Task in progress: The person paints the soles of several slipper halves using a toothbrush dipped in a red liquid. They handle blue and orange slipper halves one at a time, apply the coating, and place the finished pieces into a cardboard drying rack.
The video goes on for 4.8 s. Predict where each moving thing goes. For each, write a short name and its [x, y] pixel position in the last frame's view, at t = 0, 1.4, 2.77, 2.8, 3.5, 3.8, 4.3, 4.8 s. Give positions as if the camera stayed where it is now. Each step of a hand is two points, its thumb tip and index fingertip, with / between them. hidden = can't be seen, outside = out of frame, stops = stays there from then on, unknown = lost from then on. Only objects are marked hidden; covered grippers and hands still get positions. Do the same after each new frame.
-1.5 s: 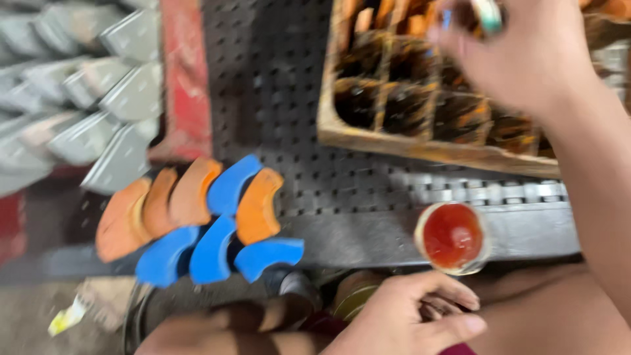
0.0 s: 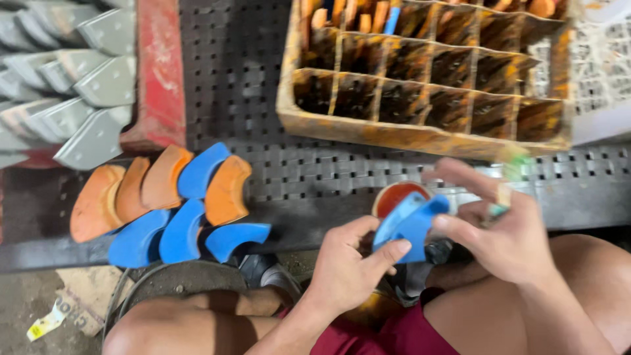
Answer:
green and white toothbrush: [507, 187] [492, 197] [420, 260] [416, 261] [441, 238] [447, 193] [433, 223] [455, 205]
blue curved slipper piece: [407, 227] [437, 222] [359, 172] [359, 173] [383, 204] [384, 207] [391, 214] [394, 208]
left hand: [406, 246]/[401, 239] [425, 266]/[415, 236] [365, 219]/[348, 196] [365, 219]/[348, 196] [365, 224]/[370, 210] [366, 229]/[370, 212] [371, 237]/[373, 217] [392, 240]/[375, 194]
right hand: [438, 220]/[437, 185] [462, 209]/[447, 169] [430, 270]/[445, 250] [428, 269]/[439, 251] [454, 248]/[448, 234] [444, 214]/[443, 200] [440, 218]/[444, 207] [468, 218]/[474, 203]

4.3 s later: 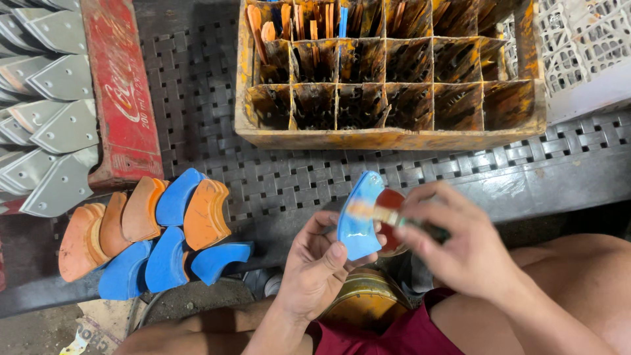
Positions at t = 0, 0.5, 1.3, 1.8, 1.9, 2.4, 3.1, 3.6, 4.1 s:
green and white toothbrush: [402, 221] [427, 198] [446, 185] [433, 197] [471, 154] [411, 265] [432, 220] [431, 214] [428, 191]
blue curved slipper piece: [359, 216] [363, 209] [360, 212] [365, 215] [366, 216] [370, 229] [355, 224] [369, 244] [364, 235]
left hand: [338, 243]/[343, 220] [367, 242]/[339, 199] [354, 239]/[334, 199] [352, 242]/[345, 207] [350, 244]/[344, 206] [354, 257]/[345, 197] [355, 242]/[377, 227] [358, 267]/[386, 255] [353, 265]/[385, 251]
right hand: [408, 215]/[413, 203] [442, 211]/[446, 195] [441, 205]/[442, 187] [437, 207]/[443, 182] [442, 201]/[460, 157] [412, 251]/[417, 243] [420, 259]/[430, 210] [422, 222]/[419, 203] [427, 218]/[431, 198]

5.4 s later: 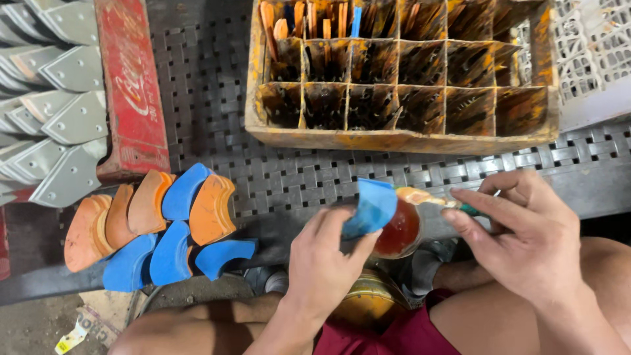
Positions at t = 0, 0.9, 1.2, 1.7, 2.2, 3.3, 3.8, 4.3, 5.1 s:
green and white toothbrush: [452, 204] [442, 218] [444, 210] [434, 214] [521, 165] [475, 235] [475, 218] [464, 214] hidden
blue curved slipper piece: [372, 209] [384, 218] [375, 213] [369, 205] [373, 208] [345, 214] [341, 215] [338, 212] [408, 9]
left hand: [373, 234]/[352, 213] [372, 246]/[361, 219] [368, 240]/[356, 215] [365, 232]/[349, 208] [369, 237]/[351, 210] [356, 241]/[364, 210] [350, 243]/[359, 206] [349, 236]/[359, 205] [379, 243]/[389, 216]
right hand: [450, 213]/[459, 192] [436, 219]/[443, 196] [436, 219]/[444, 201] [432, 225]/[439, 206] [501, 188]/[508, 166] [391, 243]/[397, 214] [392, 233]/[396, 209] [388, 228]/[393, 204] outside

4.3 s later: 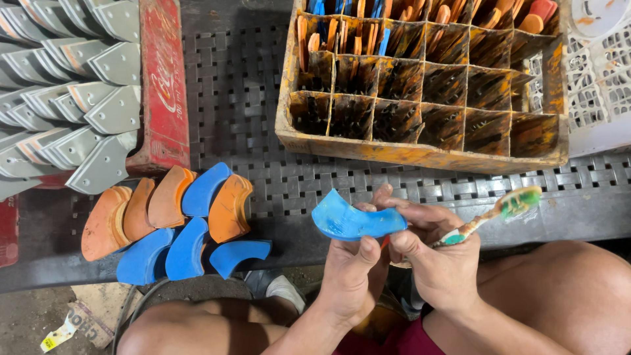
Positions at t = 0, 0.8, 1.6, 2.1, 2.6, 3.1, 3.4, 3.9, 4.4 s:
green and white toothbrush: [473, 226] hidden hidden hidden [549, 130] [509, 155] [504, 154] [466, 192] [474, 192]
blue curved slipper piece: [355, 219] [423, 38] [412, 48] [417, 59] stops
clear cup of red liquid: [404, 232] [404, 232] [404, 232] [404, 232] [411, 226] [396, 207] stops
left hand: [368, 241]/[374, 213] [393, 250]/[400, 227] [385, 251]/[391, 244] [395, 272]/[354, 214] [411, 263]/[384, 202] [408, 264]/[370, 183] [250, 225]/[232, 206] [233, 257]/[241, 240] [241, 270]/[238, 251]
right hand: [400, 237]/[405, 215] [438, 20]/[451, 17] [415, 39]/[430, 34] [444, 21]/[452, 28] [500, 147]/[507, 131] [483, 178]/[493, 158] [470, 174]/[478, 155] [435, 209]/[452, 197] [437, 212]/[440, 189]

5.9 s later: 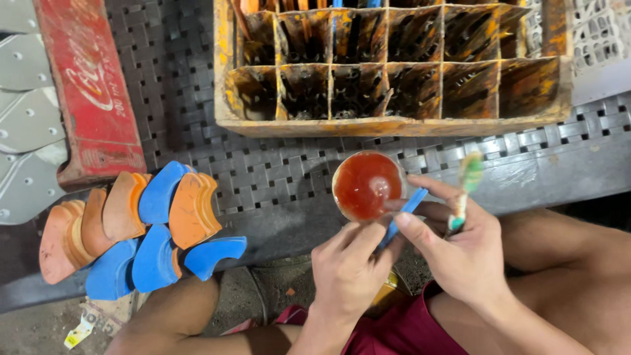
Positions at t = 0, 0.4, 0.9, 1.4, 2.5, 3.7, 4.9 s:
green and white toothbrush: [461, 202] [476, 195] [404, 183] [434, 197] [418, 244] [437, 168] [438, 182]
blue curved slipper piece: [401, 217] [402, 230] [257, 193] [254, 191] [262, 183] [362, 205] [365, 213]
left hand: [405, 237]/[390, 220] [402, 278]/[382, 247] [286, 246]/[254, 227] [286, 237]/[247, 209] [290, 222]/[260, 197] [343, 242]/[350, 205] [347, 248]/[358, 211]
right hand: [407, 218]/[412, 178] [421, 224]/[415, 184] [420, 199]/[423, 177] [442, 214]/[453, 197] [436, 236]/[424, 243] [445, 179]/[445, 164] [448, 197]/[444, 180]

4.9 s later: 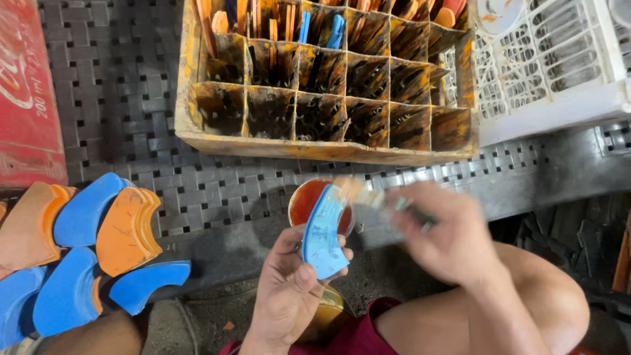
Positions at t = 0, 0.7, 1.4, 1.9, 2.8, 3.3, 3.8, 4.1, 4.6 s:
green and white toothbrush: [386, 202] [356, 223] [384, 213] [401, 175] [414, 266] [388, 230] [369, 211] [377, 208] [409, 187]
blue curved slipper piece: [324, 233] [323, 198] [319, 206] [329, 214] [331, 225] [314, 236] [330, 249] [320, 245] [310, 229]
left hand: [310, 268]/[316, 231] [326, 231]/[284, 180] [321, 237]/[290, 195] [320, 244]/[304, 201] [338, 263]/[316, 198] [306, 264]/[334, 240] [316, 280]/[345, 255] [312, 278]/[339, 248] [328, 261]/[326, 230]
right hand: [395, 215]/[391, 200] [374, 237]/[371, 222] [392, 222]/[393, 212] [405, 190]/[407, 177] [364, 259]/[393, 248] [398, 233]/[380, 217] [379, 218]/[384, 207] [387, 211]/[391, 205] [411, 189]/[419, 183]

